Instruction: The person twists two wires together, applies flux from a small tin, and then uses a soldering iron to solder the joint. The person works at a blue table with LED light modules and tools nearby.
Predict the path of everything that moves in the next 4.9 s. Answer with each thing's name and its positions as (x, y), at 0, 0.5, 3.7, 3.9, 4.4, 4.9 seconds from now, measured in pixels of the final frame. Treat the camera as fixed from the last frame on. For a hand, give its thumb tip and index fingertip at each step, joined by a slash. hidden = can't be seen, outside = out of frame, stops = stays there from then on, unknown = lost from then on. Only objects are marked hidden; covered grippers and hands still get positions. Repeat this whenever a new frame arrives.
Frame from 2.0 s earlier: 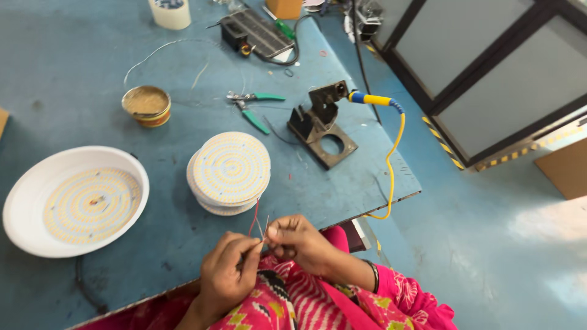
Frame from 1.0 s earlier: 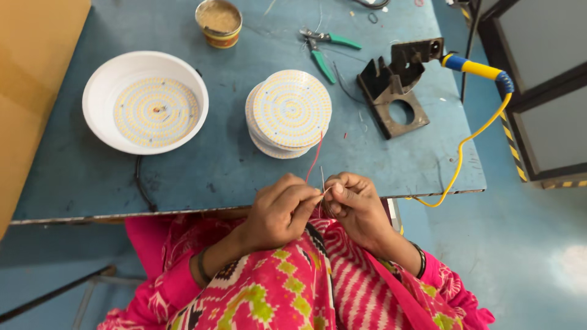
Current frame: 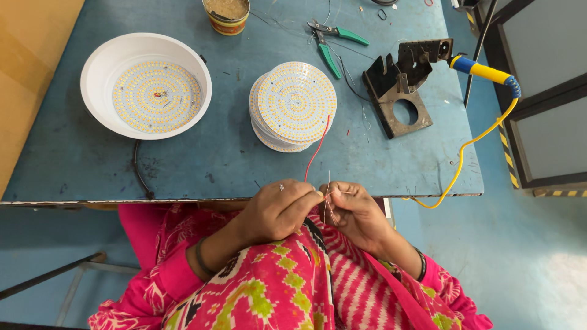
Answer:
red wire with bare strands: (306, 176) (306, 173) (141, 191) (189, 180) (242, 167) (257, 165)
small round tin of flux: (227, 12) (227, 12) hidden (372, 155) (344, 174) (333, 182)
left hand: (311, 201)/(317, 193) (309, 203)/(316, 194) (176, 208)/(171, 206) (217, 204)/(211, 201) (275, 197)/(279, 191) (278, 204)/(288, 186)
right hand: (337, 191)/(337, 204) (341, 206)/(342, 185) unknown

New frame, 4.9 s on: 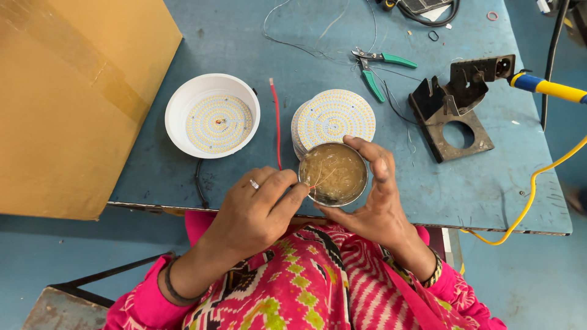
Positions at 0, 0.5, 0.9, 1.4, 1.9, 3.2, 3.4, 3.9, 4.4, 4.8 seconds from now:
red wire with bare strands: (279, 161) (294, 157) (288, 160) (270, 164) (269, 166) (257, 173) (258, 170) (263, 173) stops
small round tin of flux: (333, 174) (327, 177) (324, 177) (335, 161) (402, 165) stops
left hand: (296, 198)/(303, 182) (303, 204)/(308, 183) (304, 206)/(308, 189) (304, 201)/(301, 192) (303, 189)/(299, 181) (302, 184)/(298, 178) (303, 184)/(302, 180) (305, 184)/(304, 178) (311, 186)/(308, 182) (308, 188)/(306, 182)
right hand: (319, 200)/(378, 158) (312, 204)/(365, 162) (311, 206)/(360, 159) (326, 190)/(386, 136) (380, 181)/(446, 148) (316, 188)/(323, 168) (314, 190)/(325, 164) (314, 190)/(318, 173) (320, 182)/(321, 175) (326, 195)/(327, 169)

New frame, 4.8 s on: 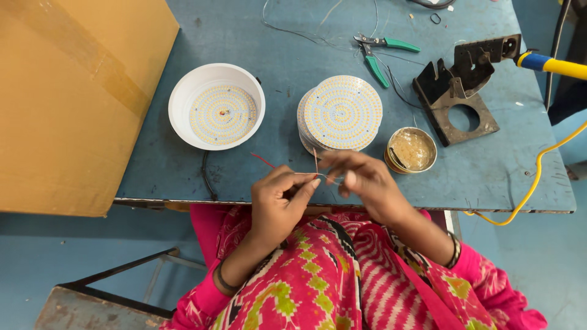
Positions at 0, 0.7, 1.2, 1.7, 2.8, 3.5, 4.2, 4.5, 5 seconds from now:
red wire with bare strands: (271, 166) (279, 166) (282, 161) (279, 160) (285, 159) (284, 159) (282, 160) (282, 161) (289, 167)
right hand: (333, 186)/(333, 159) (334, 181)/(333, 174) (331, 175)/(332, 170) (334, 176)/(334, 170) (325, 177)/(331, 167) (325, 179)/(331, 170) (323, 180)/(330, 169) (334, 187)/(345, 164) (328, 199)/(333, 188)

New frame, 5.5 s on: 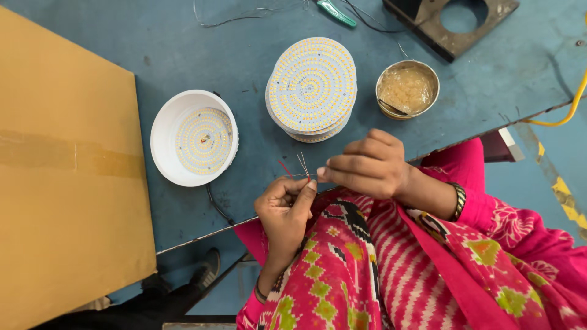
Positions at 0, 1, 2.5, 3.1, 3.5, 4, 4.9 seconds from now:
red wire with bare strands: (289, 172) (276, 175) (280, 173) (276, 182) (316, 183) (282, 169) (300, 165)
left hand: (312, 182)/(310, 184) (312, 181)/(307, 182) (313, 181)/(308, 185) (314, 181)/(307, 184) (326, 188)/(324, 190) (318, 180)/(314, 181) (312, 172)/(311, 174)
right hand: (326, 175)/(327, 167) (328, 183)/(324, 162) (338, 184)/(332, 152) (342, 186)/(337, 172) (339, 171)/(327, 168) (347, 186)/(341, 162) (355, 157)/(355, 138)

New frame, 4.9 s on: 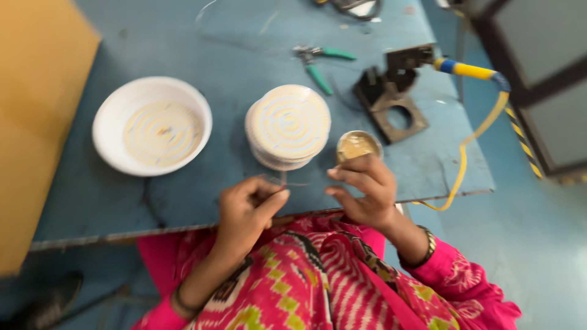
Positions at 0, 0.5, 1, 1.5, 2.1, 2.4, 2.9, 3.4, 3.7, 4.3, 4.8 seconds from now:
red wire with bare strands: (273, 186) (284, 188) (242, 182) (283, 197) (239, 184) (244, 183) (231, 179) (229, 171) (250, 173) (267, 177) (276, 181)
small round tin of flux: (358, 148) (358, 148) (358, 148) (358, 148) (358, 148) (358, 148) (358, 148) (358, 148) (358, 148) (352, 170) (327, 187)
left hand: (283, 195)/(279, 197) (286, 192)/(281, 194) (284, 197)/(277, 200) (287, 200)/(283, 201) (281, 197)/(275, 199) (282, 199)/(276, 200) (274, 192)/(269, 193) (271, 186)/(266, 186) (277, 189)/(274, 187) (293, 204)/(296, 192) (297, 211)/(301, 198)
right hand: (325, 191)/(334, 175) (305, 188)/(310, 182) (312, 202)/(319, 178) (299, 188)/(301, 188) (300, 199)/(308, 185) (294, 188)/(299, 187) (304, 194)/(311, 177) (341, 170)/(342, 169) (352, 182)/(394, 134) (337, 193)/(390, 147) (315, 212)/(363, 169)

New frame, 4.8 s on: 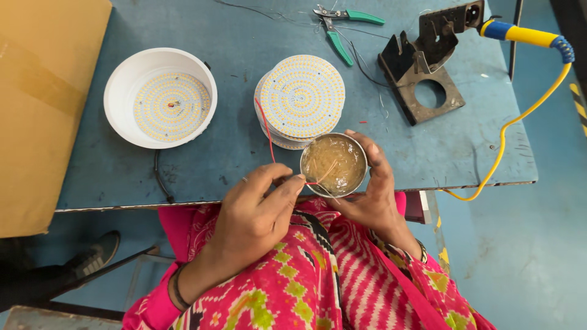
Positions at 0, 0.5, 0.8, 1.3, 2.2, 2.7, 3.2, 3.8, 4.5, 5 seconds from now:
red wire with bare strands: (273, 159) (268, 153) (268, 161) (269, 163) (270, 155) (266, 154) (265, 153) (263, 155) (259, 158) (254, 162)
small round tin of flux: (333, 165) (327, 165) (325, 164) (322, 166) (321, 167) (317, 168) (317, 169) (319, 168) (320, 168) (322, 165)
left hand: (295, 191)/(299, 178) (297, 182)/(300, 172) (304, 189)/(309, 178) (307, 192)/(304, 191) (302, 186)/(299, 184) (301, 185)/(299, 181) (301, 185)/(299, 182) (300, 185)/(299, 181) (296, 187)/(296, 183) (291, 188)/(296, 175)
right hand: (320, 190)/(371, 147) (313, 192)/(368, 147) (310, 193)/(364, 145) (311, 191)/(360, 148) (308, 189)/(354, 149) (307, 191)/(348, 150) (305, 192)/(346, 152) (306, 193)/(348, 150) (306, 193)/(350, 149) (311, 187)/(354, 146)

